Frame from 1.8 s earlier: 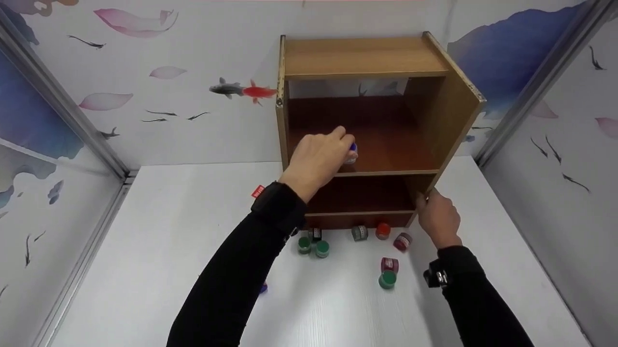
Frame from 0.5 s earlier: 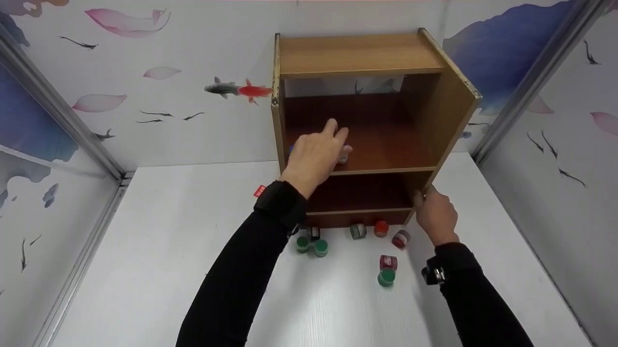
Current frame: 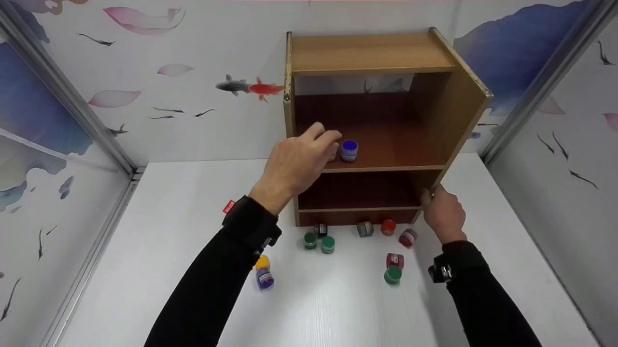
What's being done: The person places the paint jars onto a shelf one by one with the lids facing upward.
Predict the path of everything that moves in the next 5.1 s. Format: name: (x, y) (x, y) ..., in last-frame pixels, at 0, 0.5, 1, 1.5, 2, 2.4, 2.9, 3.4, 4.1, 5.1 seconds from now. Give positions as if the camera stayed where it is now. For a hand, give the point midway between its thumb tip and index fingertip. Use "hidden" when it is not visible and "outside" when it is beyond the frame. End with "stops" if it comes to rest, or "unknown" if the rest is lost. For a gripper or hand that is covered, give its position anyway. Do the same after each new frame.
blue paint jar: (265, 279) (265, 279) (265, 279) (265, 279) (264, 281) (264, 280) (268, 283) (272, 286) (282, 287) (286, 287)
left hand: (342, 146) (317, 195) (288, 250) (274, 272) (272, 277) (274, 275) (270, 274) (272, 279) (288, 287) (295, 287)

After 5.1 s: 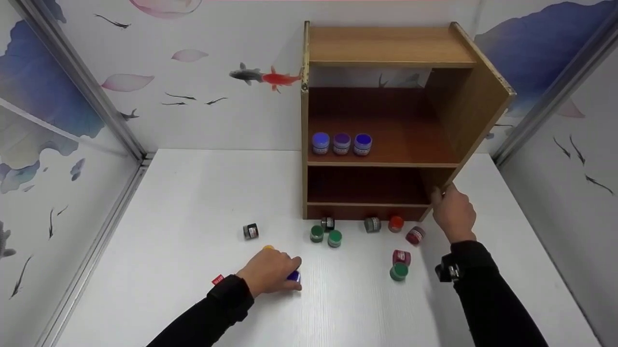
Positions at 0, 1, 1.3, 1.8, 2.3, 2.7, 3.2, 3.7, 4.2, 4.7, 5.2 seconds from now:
blue paint jar: (293, 278) (296, 265) (300, 259) (309, 245) (324, 234) (340, 229) (366, 207) (381, 172) (385, 146) stops
left hand: (301, 279) (305, 266) (309, 260) (316, 247) (334, 234) (349, 229) (376, 207) (392, 171) (396, 145) (390, 144) (387, 147)

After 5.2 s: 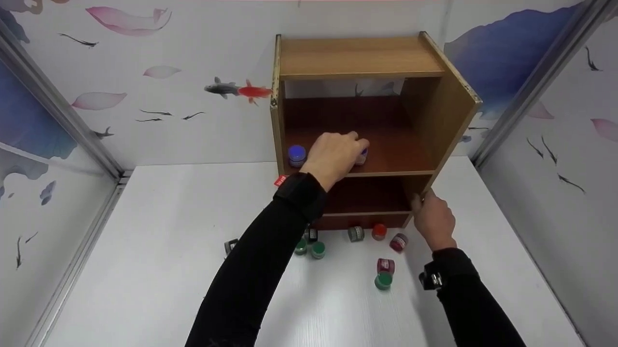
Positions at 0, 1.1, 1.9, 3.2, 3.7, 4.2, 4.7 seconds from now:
left hand: (363, 157) (363, 156) (333, 241) (325, 277) (361, 266) (362, 263) (352, 267)
right hand: (421, 195) (421, 194) (421, 196) (421, 196) (421, 195) (421, 197) (419, 226)

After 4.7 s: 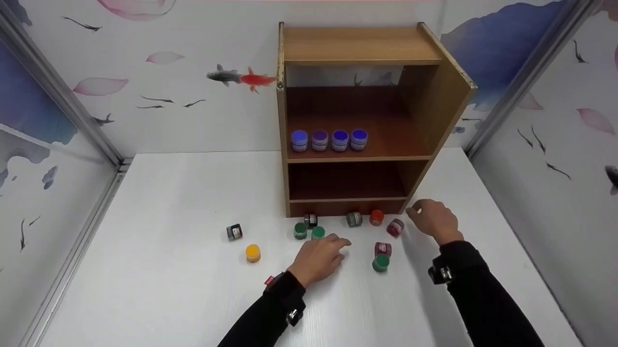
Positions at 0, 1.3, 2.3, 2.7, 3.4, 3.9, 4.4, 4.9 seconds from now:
red paint jar: (395, 227) (395, 227) (398, 228) (398, 223) (399, 221) (401, 221) (401, 215) (403, 201)
left hand: (351, 249) (295, 191) (293, 189) stops
right hand: (415, 211) (401, 224) (402, 226) (401, 222) (400, 219) (400, 220) (402, 215) (404, 201)

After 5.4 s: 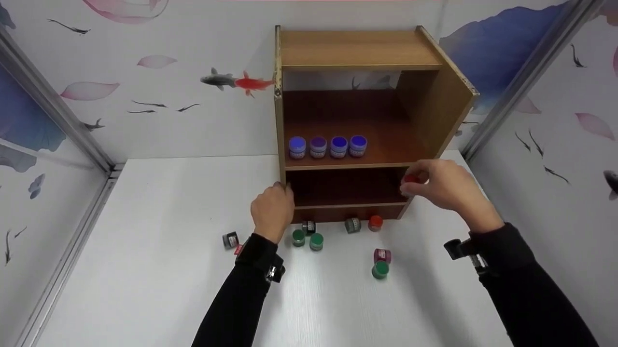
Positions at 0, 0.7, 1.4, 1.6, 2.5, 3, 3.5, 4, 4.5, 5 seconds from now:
red paint jar: (409, 185) (389, 148) (381, 148) stops
right hand: (408, 186) (388, 147) (381, 144) (381, 144) (379, 145) (379, 144) (390, 136) (400, 167) (383, 224) (392, 247)

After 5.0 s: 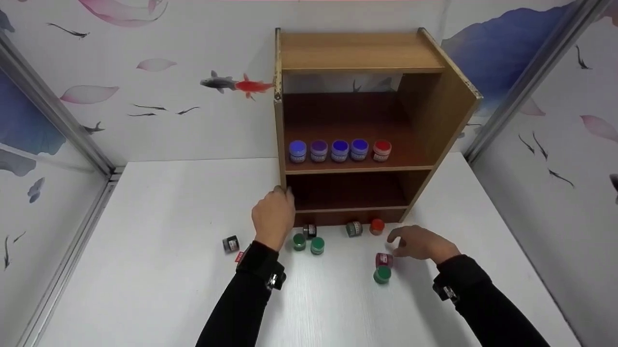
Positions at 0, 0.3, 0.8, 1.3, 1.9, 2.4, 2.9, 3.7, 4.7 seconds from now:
right hand: (393, 251) (394, 257) (391, 262) (390, 262) (388, 259) (386, 256) (384, 253) (384, 246) (381, 248)

